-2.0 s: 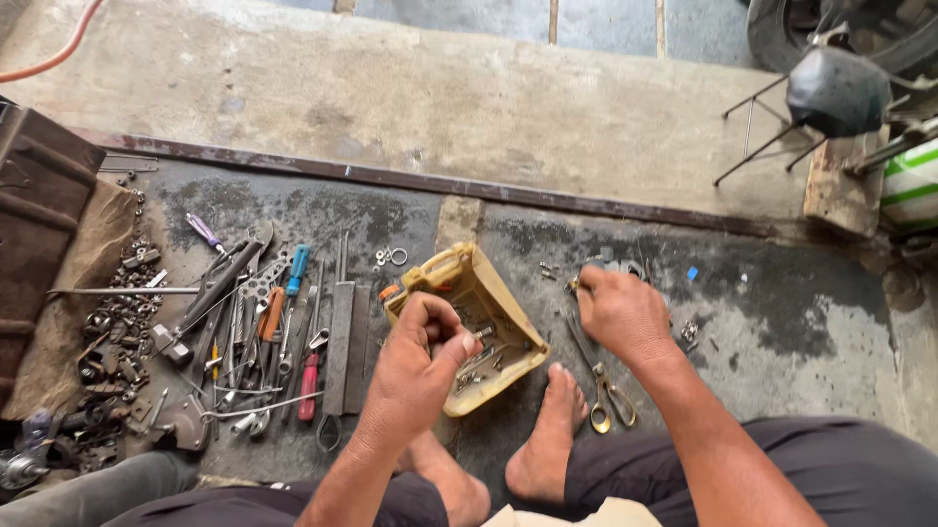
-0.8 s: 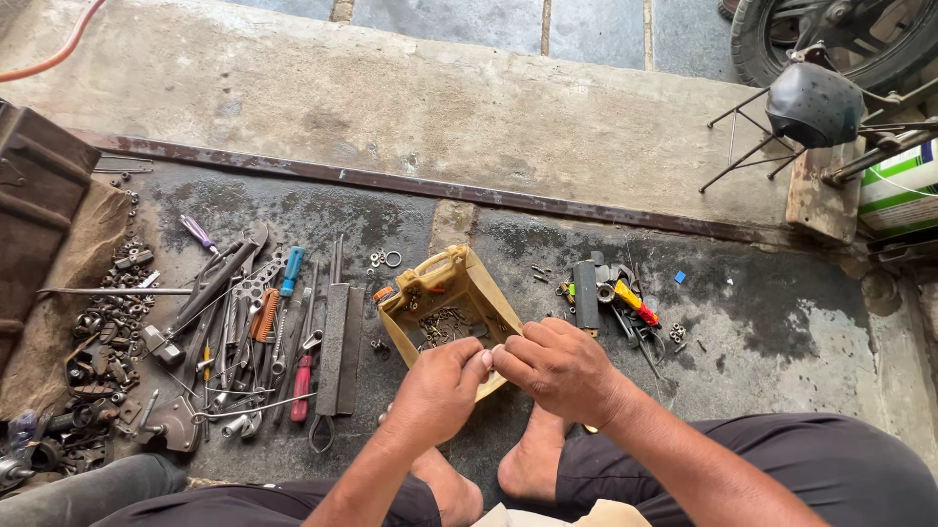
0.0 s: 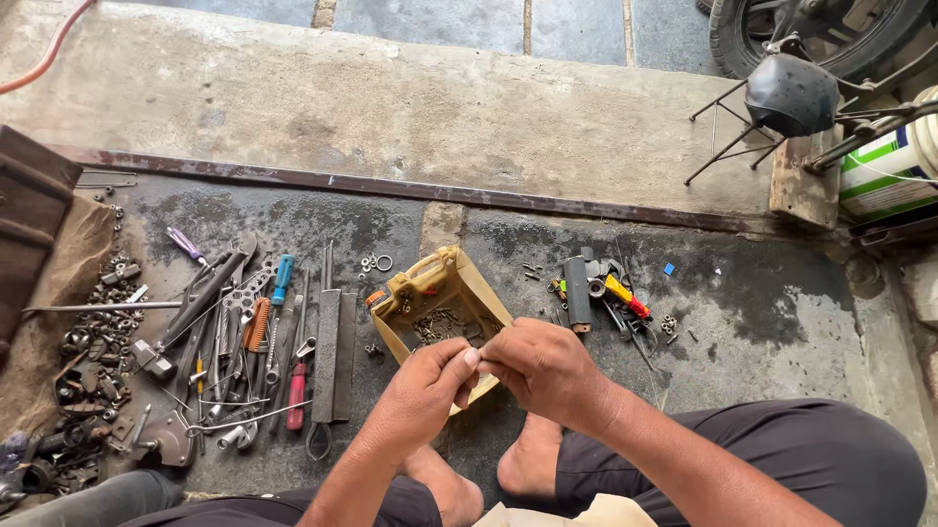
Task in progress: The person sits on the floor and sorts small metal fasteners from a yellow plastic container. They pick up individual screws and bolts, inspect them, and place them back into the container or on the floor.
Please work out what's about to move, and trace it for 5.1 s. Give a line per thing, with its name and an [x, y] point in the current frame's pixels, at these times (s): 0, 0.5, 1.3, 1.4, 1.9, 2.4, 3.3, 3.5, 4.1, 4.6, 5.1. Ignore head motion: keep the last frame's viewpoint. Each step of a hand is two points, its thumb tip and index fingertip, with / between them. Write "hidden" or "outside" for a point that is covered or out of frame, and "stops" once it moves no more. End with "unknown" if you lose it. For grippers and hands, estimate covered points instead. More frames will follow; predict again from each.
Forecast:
thin metal screw: [481, 356] [485, 348] [492, 338] [491, 341] [496, 361] [501, 360] [507, 364] [511, 363] [513, 354] hidden hidden
left hand: [475, 355]/[474, 382] [507, 366]/[498, 371] [486, 353]/[482, 356] [486, 353]/[480, 357] [491, 366]/[485, 361] [494, 368]/[486, 362] [498, 360]/[489, 359] [503, 364]/[493, 356] [504, 360]/[495, 351] [473, 344]/[471, 323] [474, 338]/[468, 319]
right hand: [481, 368]/[486, 356] [530, 396]/[518, 369] [580, 294]/[586, 281] [582, 286]/[580, 259] [503, 352]/[507, 360] [517, 341]/[519, 366] [512, 369]/[513, 358] [514, 372]/[520, 363] [524, 353]/[521, 351] [524, 309]/[520, 312] [521, 312]/[520, 320]

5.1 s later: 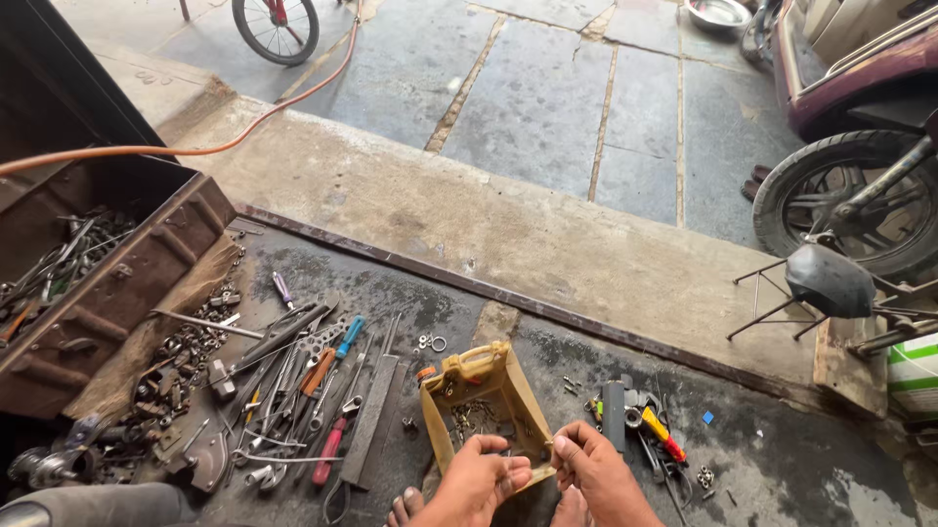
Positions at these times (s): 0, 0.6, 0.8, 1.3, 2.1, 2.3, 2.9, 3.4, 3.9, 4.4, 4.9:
left hand: [509, 460]/[505, 439] [534, 463]/[535, 458] [530, 463]/[533, 458] [528, 461]/[533, 455] [527, 459]/[530, 456] [527, 456]/[529, 454] [524, 453]/[531, 447] [526, 456]/[520, 453] [526, 455]/[524, 449] [522, 458]/[523, 454] [531, 455]/[530, 450]
right hand: [560, 442]/[558, 451] [557, 448]/[555, 452] [557, 448]/[557, 451] [561, 446]/[558, 451] [561, 445]/[556, 450] [558, 445]/[551, 448] [565, 440]/[560, 442] [543, 449]/[544, 461] [543, 453]/[543, 455] [558, 446]/[558, 449] [552, 442]/[555, 457]

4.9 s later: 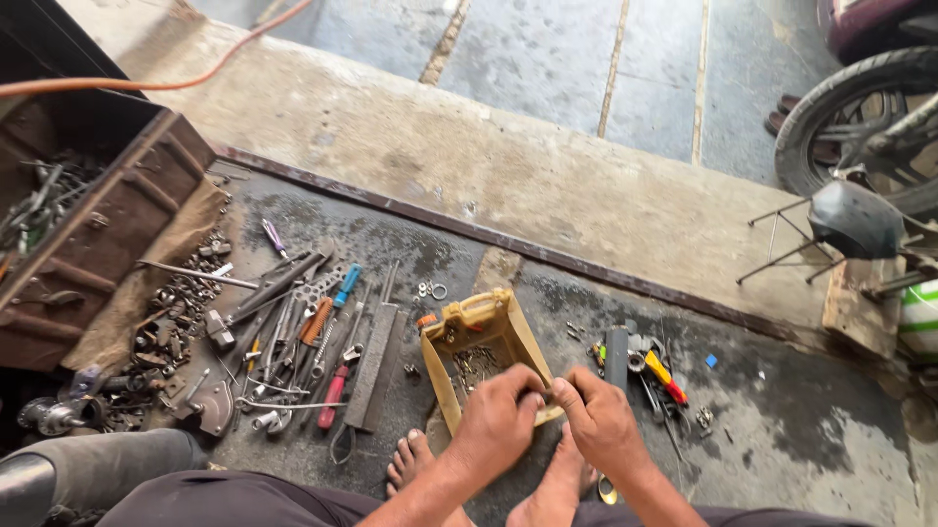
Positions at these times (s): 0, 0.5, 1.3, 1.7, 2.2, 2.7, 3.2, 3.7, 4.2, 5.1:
left hand: [537, 396]/[535, 390] [545, 397]/[541, 395] [539, 397]/[536, 394] [539, 401]/[537, 397] [523, 394]/[518, 392] [525, 395]/[520, 392] [525, 396]/[520, 393] [525, 395]/[520, 392] [533, 403]/[528, 400] [518, 391]/[522, 389]
right hand: [558, 382]/[560, 395] [558, 376]/[560, 399] [561, 386]/[562, 399] [554, 388]/[563, 402] [558, 389]/[552, 380] [561, 392]/[553, 386] [561, 391]/[555, 384] [561, 390]/[554, 383] [546, 396]/[547, 413] [546, 404]/[540, 376]

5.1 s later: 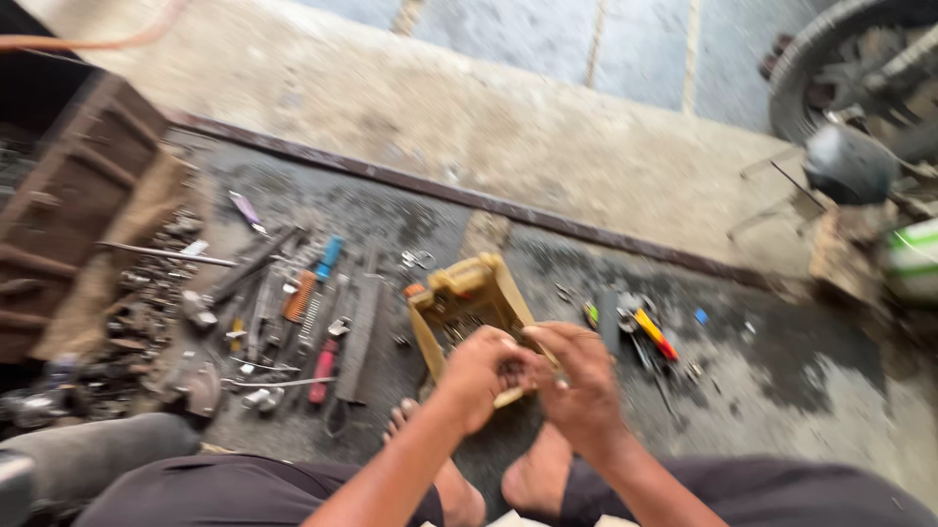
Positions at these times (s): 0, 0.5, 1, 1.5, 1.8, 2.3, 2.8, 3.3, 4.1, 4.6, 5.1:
left hand: [510, 348]/[514, 346] [533, 350]/[527, 338] [532, 354]/[529, 352] [536, 364]/[531, 364] [511, 358]/[504, 360] [493, 377]/[487, 378] [489, 370]/[483, 372] [483, 365]/[478, 369] [592, 382]/[575, 387] [565, 382]/[564, 401] [509, 363]/[527, 374]
right hand: [539, 361]/[532, 334] [543, 335]/[545, 337] [553, 356]/[549, 356] [545, 349]/[549, 382] [531, 351]/[534, 356] [563, 274]/[564, 279] [531, 266]/[541, 278] [544, 298]/[553, 301] [636, 354]/[633, 353] [588, 384]/[589, 401] [546, 407]/[547, 373]

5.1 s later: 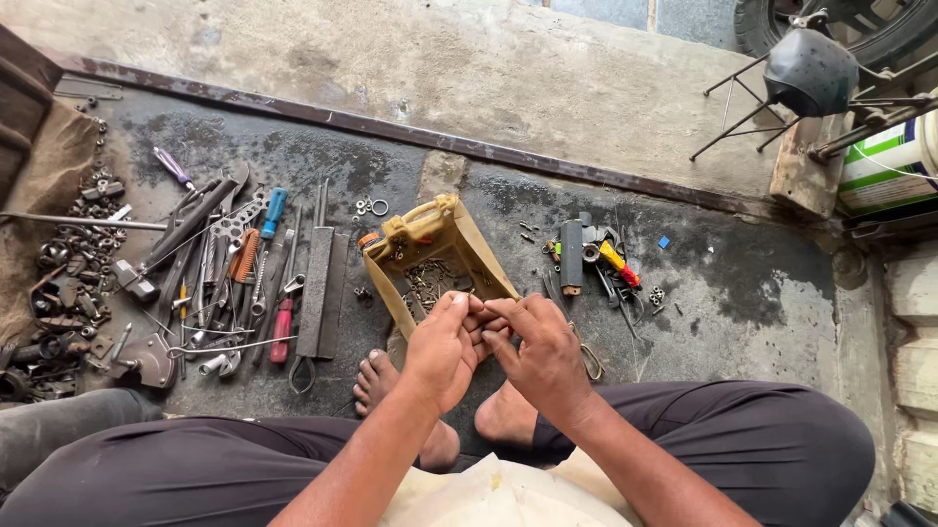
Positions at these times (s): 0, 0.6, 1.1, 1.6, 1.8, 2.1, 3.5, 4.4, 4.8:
left hand: [456, 296]/[474, 305] [441, 292]/[458, 293] [461, 298]/[473, 311] [465, 303]/[471, 317] [465, 302]/[471, 316] [467, 304]/[471, 318] [497, 298]/[505, 309] [496, 306]/[504, 322] [501, 316]/[504, 328]
right hand: [489, 334]/[488, 302] [498, 305]/[497, 300] [564, 265]/[564, 262] [566, 205]/[567, 202] [556, 206]/[557, 203] [555, 205]/[557, 203] [528, 300]/[520, 294] [521, 316]/[519, 305] [515, 324]/[511, 315]

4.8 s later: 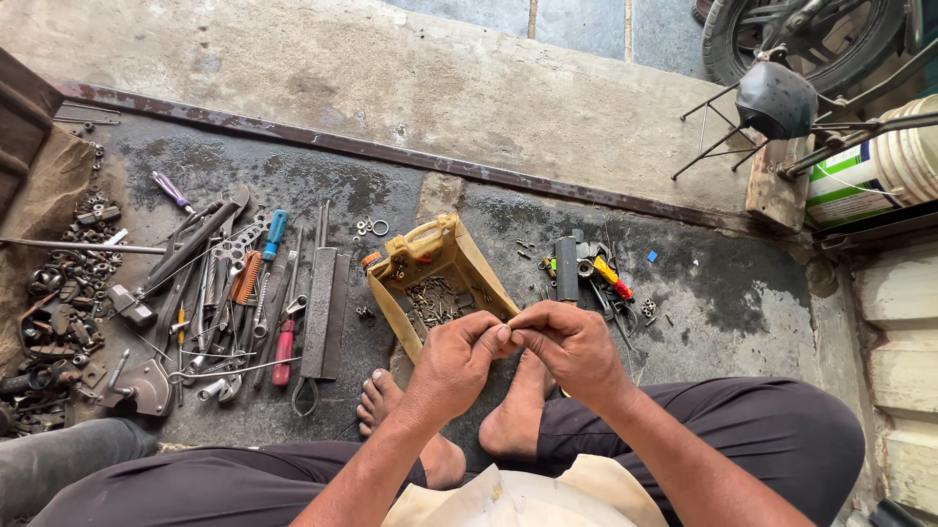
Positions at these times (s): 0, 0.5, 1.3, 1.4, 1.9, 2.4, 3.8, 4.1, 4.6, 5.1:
left hand: [504, 326]/[506, 339] [515, 387]/[508, 413] [517, 396]/[515, 422] [516, 401]/[510, 427] [505, 431]/[516, 416] [512, 384]/[499, 404] [453, 365]/[443, 365] [462, 374]/[450, 369] [455, 362]/[442, 357] [407, 332]/[393, 304]
right hand: [517, 334]/[512, 326] [541, 386]/[531, 366] [547, 384]/[535, 364] [546, 394]/[535, 365] [539, 436]/[531, 443] [532, 382]/[525, 359] [530, 281]/[532, 277] [529, 302]/[534, 296] [534, 341]/[540, 332] [493, 297]/[507, 291]

